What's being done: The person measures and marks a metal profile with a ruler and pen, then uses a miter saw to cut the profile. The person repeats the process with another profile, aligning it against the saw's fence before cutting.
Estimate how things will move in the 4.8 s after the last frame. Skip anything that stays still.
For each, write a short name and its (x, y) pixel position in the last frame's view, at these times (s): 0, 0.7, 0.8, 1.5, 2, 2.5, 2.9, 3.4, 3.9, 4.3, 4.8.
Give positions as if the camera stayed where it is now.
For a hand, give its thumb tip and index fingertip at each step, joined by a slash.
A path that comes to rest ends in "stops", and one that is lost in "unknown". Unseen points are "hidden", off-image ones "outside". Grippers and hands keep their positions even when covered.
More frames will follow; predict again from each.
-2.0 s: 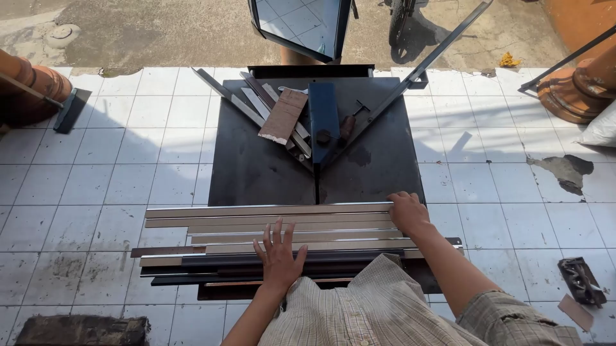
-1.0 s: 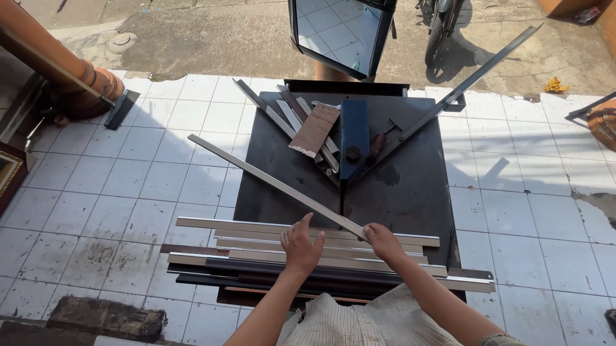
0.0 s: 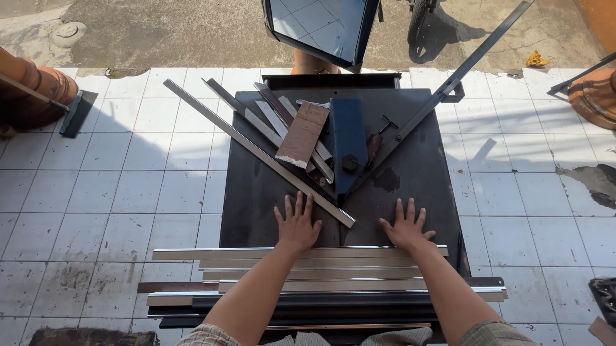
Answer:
black and silver frame profile: (258, 152) (260, 140) (260, 141) (260, 136) (263, 115) (262, 138) (264, 154) (257, 194) (354, 84) (377, 179) (333, 256)
left hand: (319, 221)/(310, 195) (313, 215)/(307, 185) (313, 215)/(307, 185) (310, 211)/(308, 181) (308, 186)/(307, 160) (312, 212)/(309, 185) (316, 222)/(317, 203) (334, 202)/(343, 195) outside (119, 88)/(150, 90) (185, 268)/(213, 261)
right hand: (383, 218)/(398, 203) (379, 222)/(397, 205) (379, 223)/(398, 205) (379, 220)/(398, 202) (376, 194)/(395, 178) (380, 221)/(399, 203) (369, 223)/(370, 210) (375, 204)/(374, 208) outside (303, 165)/(295, 147) (337, 251)/(340, 244)

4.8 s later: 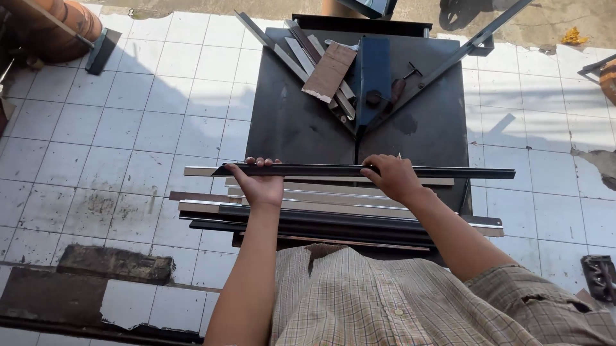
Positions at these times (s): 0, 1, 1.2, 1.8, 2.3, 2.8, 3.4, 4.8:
black and silver frame profile: (358, 171) (394, 174) (393, 175) (396, 176) (394, 176) (391, 175) stops
black pen: (464, 197) (464, 197) (464, 197) (464, 197) (468, 193) (444, 174) (420, 165) (413, 166)
left hand: (228, 165)/(252, 163) (276, 183)/(300, 174) (275, 183)/(300, 175) (277, 185)/(301, 177) (279, 187)/(301, 178) (275, 187)/(296, 177) stops
right hand: (362, 169)/(364, 165) (422, 227)/(423, 222) (431, 215)/(427, 209) (458, 216)/(451, 209) (461, 203)/(471, 198) (458, 184)/(454, 175) (439, 178)/(437, 172) (467, 205)/(462, 205)

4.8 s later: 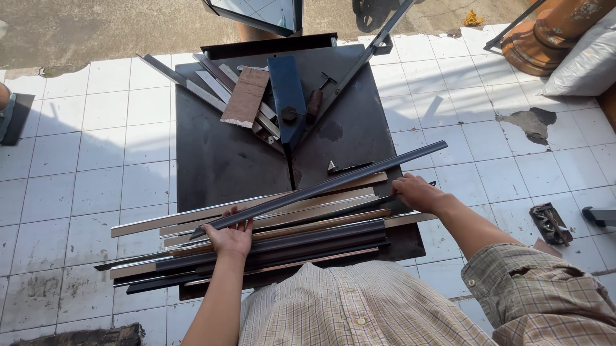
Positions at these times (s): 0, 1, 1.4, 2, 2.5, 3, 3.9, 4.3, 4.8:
black and silver frame profile: (321, 187) (289, 183) (305, 174) (278, 191) (278, 193) (295, 208) (275, 191) (283, 171) (292, 138)
long steel ruler: (274, 228) (311, 195) (323, 197) (371, 175) (312, 187) (327, 199) (309, 185) (326, 163) (342, 131)
black pen: (349, 168) (349, 168) (349, 168) (349, 168) (349, 168) (348, 171) (328, 166) (335, 149) (335, 119)
left hand: (202, 229)/(226, 214) (174, 211)/(185, 219) (199, 197)/(211, 200) (152, 214)/(169, 201) (157, 207)/(173, 204) (163, 223)/(180, 218) (133, 205)/(153, 196) (122, 190)/(142, 183) (107, 165)/(127, 155)
right hand: (398, 196)/(394, 197) (421, 151)/(430, 169) (324, 207)/(335, 199) (397, 180)/(415, 178) (349, 186)/(354, 179) (350, 177)/(353, 173) (301, 174)/(299, 186) (300, 164)/(319, 173) (294, 134)/(322, 145)

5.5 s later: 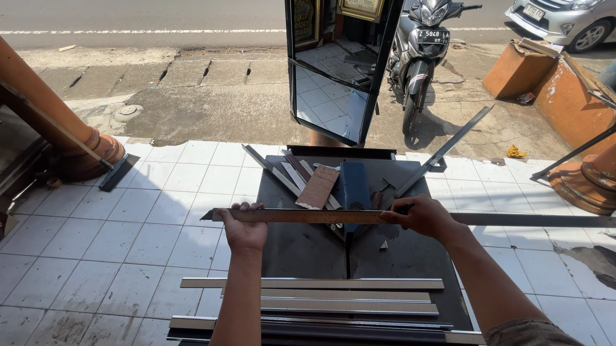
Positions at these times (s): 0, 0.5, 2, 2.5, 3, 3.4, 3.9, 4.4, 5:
black and silver frame profile: (373, 215) (371, 217) (337, 288) (323, 286) (324, 283) stops
long steel ruler: (416, 218) (413, 220) (347, 294) (334, 292) (334, 289) stops
black pen: (402, 208) (400, 209) (395, 288) stops
left hand: (217, 211)/(235, 206) (217, 213)/(234, 208) (211, 271)/(228, 265) (207, 268)/(229, 260) (208, 267)/(229, 259) (205, 267)/(227, 260) stops
right hand: (379, 212)/(397, 225) (377, 213)/(395, 226) (369, 293)/(380, 304) (370, 293)/(381, 306) (375, 290)/(382, 301) stops

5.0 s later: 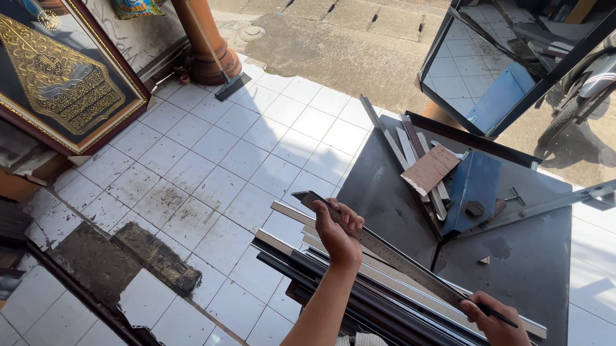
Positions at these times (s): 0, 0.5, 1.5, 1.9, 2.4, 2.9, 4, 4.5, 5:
black and silver frame profile: (420, 267) (430, 264) (366, 257) (359, 256) (353, 255) stops
long steel ruler: (429, 279) (468, 289) (407, 281) (389, 275) (380, 274) stops
black pen: (497, 314) (524, 310) (612, 295) (600, 287) outside outside outside outside outside
left hand: (319, 205)/(340, 208) (279, 191)/(295, 193) (234, 194)/(245, 193) (226, 188)/(236, 189) (219, 186)/(224, 191) stops
right hand: (464, 302)/(466, 314) (474, 294)/(481, 303) (554, 297)/(528, 293) (545, 297)/(536, 304) (558, 314)/(559, 310) (570, 320)/(575, 318) (562, 319)/(566, 316) (562, 323)/(566, 322) (559, 323)/(563, 322)

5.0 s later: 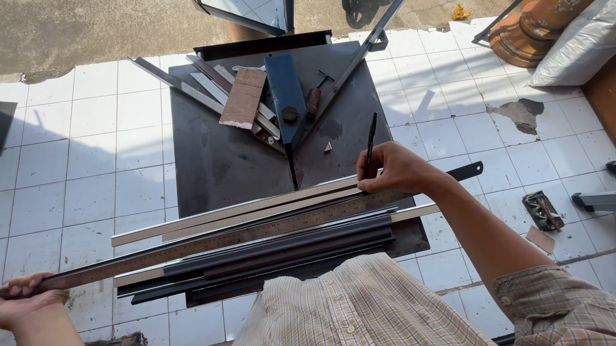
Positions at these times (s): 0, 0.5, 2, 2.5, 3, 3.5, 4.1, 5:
black and silver frame profile: (229, 230) (228, 229) (231, 229) (227, 234) (166, 100) (392, 111) (341, 117) (344, 102)
long steel ruler: (256, 230) (255, 230) (273, 235) stops
black pen: (370, 151) (369, 152) (342, 205) (323, 229) stops
left hand: (1, 287)/(9, 293) outside/(5, 293) (221, 227)/(210, 208) (258, 230)/(263, 220) (260, 162)/(277, 158) (333, 221)/(327, 201) (287, 195)/(292, 192) (288, 187)/(283, 180)
right hand: (358, 187)/(360, 184) (357, 188)/(359, 185) (335, 206)/(335, 202) (333, 227)/(332, 218) (304, 193)/(302, 189) (374, 138)/(354, 149) (327, 141)/(319, 145) (311, 195)/(310, 188)

